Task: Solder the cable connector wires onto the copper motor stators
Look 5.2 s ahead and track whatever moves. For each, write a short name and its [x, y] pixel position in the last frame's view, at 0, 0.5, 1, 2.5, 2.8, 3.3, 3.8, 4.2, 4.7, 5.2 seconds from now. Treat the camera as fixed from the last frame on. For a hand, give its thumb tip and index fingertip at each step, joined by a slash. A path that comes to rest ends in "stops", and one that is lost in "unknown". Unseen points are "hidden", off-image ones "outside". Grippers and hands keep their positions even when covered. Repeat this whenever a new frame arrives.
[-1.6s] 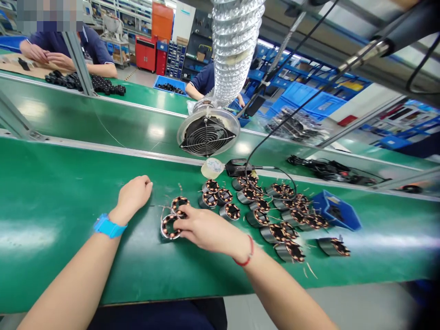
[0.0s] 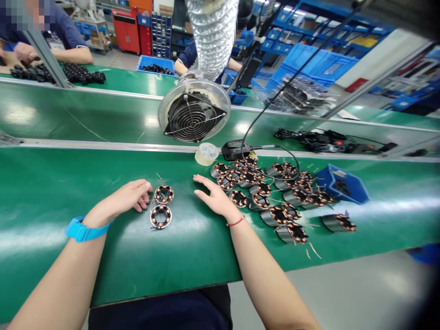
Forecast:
copper-wound motor stator: [160, 216] [178, 216] [192, 201] [185, 209] [187, 205] [203, 180] [208, 173] stops
copper-wound motor stator: [164, 194] [170, 196] [182, 173] [182, 173] [182, 173] [182, 173] [182, 173] [182, 192] [184, 197] [182, 207]
left hand: [156, 186]/[153, 194] [169, 208]/[164, 212] [169, 187]/[167, 179] [180, 200]/[175, 213] [181, 215]/[180, 225] [171, 191]/[170, 198] [170, 192]/[167, 171] [169, 184]/[167, 193] [177, 195]/[172, 200] [175, 205]/[173, 213]
right hand: [196, 192]/[193, 180] [172, 229]/[174, 210] [194, 209]/[189, 191] [184, 220]/[184, 201] [185, 215]/[186, 198] [207, 189]/[208, 181] [187, 196]/[184, 173] [184, 200]/[177, 194] [181, 209]/[180, 185] [181, 218]/[174, 195]

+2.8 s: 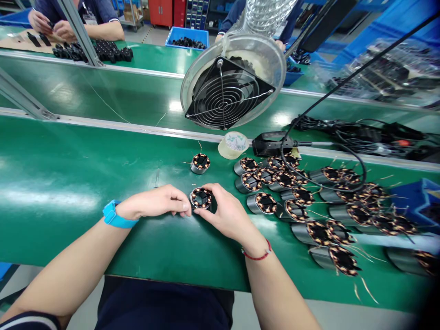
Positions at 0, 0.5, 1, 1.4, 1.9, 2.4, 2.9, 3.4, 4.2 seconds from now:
copper-wound motor stator: [201, 199] [224, 174] [231, 167] stops
copper-wound motor stator: [200, 163] [200, 163] [200, 163] [198, 185] [198, 190] [195, 201] [194, 201] [204, 193] [201, 195]
left hand: [192, 209]/[190, 219] [185, 181]/[184, 189] [184, 182]/[184, 159] [183, 174]/[180, 182] [191, 187]/[185, 191] [188, 197]/[185, 205] [188, 186]/[182, 194] [191, 200]/[188, 203] [191, 183]/[188, 193]
right hand: [198, 209]/[201, 191] [227, 185]/[230, 176] [202, 189]/[202, 163] [198, 193]/[191, 186] [194, 202]/[196, 177] [193, 211]/[188, 186] [193, 211]/[187, 186] [197, 199]/[203, 172] [197, 203]/[198, 173]

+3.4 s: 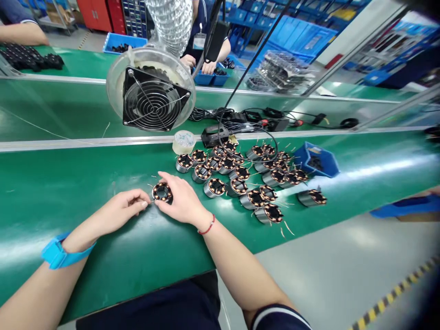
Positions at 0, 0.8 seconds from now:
left hand: [150, 204]/[150, 207] [146, 187]/[146, 198]

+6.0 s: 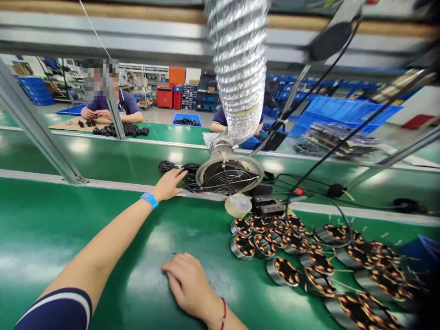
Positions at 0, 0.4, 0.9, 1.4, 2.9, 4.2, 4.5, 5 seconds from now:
black cable bundle with control boxes: [186, 175] [179, 175] [174, 174] [169, 166] [152, 173] outside outside outside
right hand: [170, 274]/[159, 273] [184, 260]/[175, 257] [176, 266]/[167, 264] [179, 264]/[170, 263] [179, 259]/[170, 254] [116, 283]/[109, 262] [154, 288]/[148, 281] [177, 260]/[168, 258]

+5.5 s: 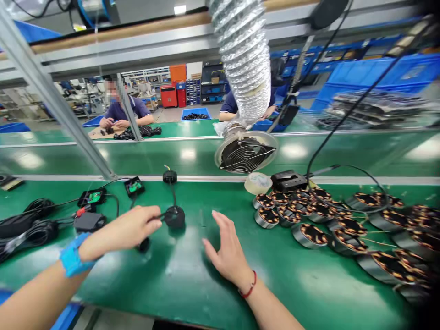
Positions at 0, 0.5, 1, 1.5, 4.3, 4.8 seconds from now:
round black connector cap with cable: [175, 217] [161, 289] [201, 312] [92, 143] [218, 223] [218, 223]
round black connector cap with cable: [170, 176] [170, 176] [179, 215] [242, 237] [240, 251] [240, 251]
left hand: [161, 221]/[152, 228] [129, 263]/[132, 274] [168, 275]/[172, 284] [90, 215]/[108, 195] unknown
right hand: [208, 238]/[210, 215] [185, 282]/[165, 245] [185, 218]/[179, 223] [221, 239]/[220, 240] unknown

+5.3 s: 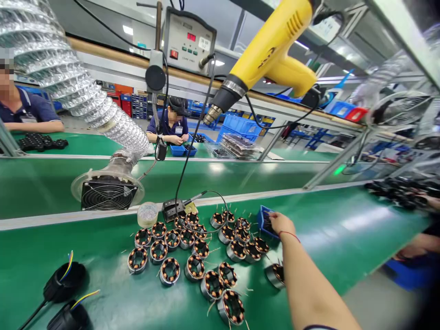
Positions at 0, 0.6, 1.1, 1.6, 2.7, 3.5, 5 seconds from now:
round black connector cap with cable: [66, 281] [66, 281] [75, 283] [76, 289] [72, 286] [73, 297] [75, 282]
small black heat-shrink sleeves: [269, 218] [201, 224] [90, 255] [91, 270] [89, 267] [82, 278] [86, 272]
right hand: [267, 213]/[268, 213] [204, 225]/[208, 222] [89, 251]/[92, 249] [95, 263]/[94, 259] [92, 269]/[99, 250] [89, 272]/[93, 259] [87, 275]/[90, 264]

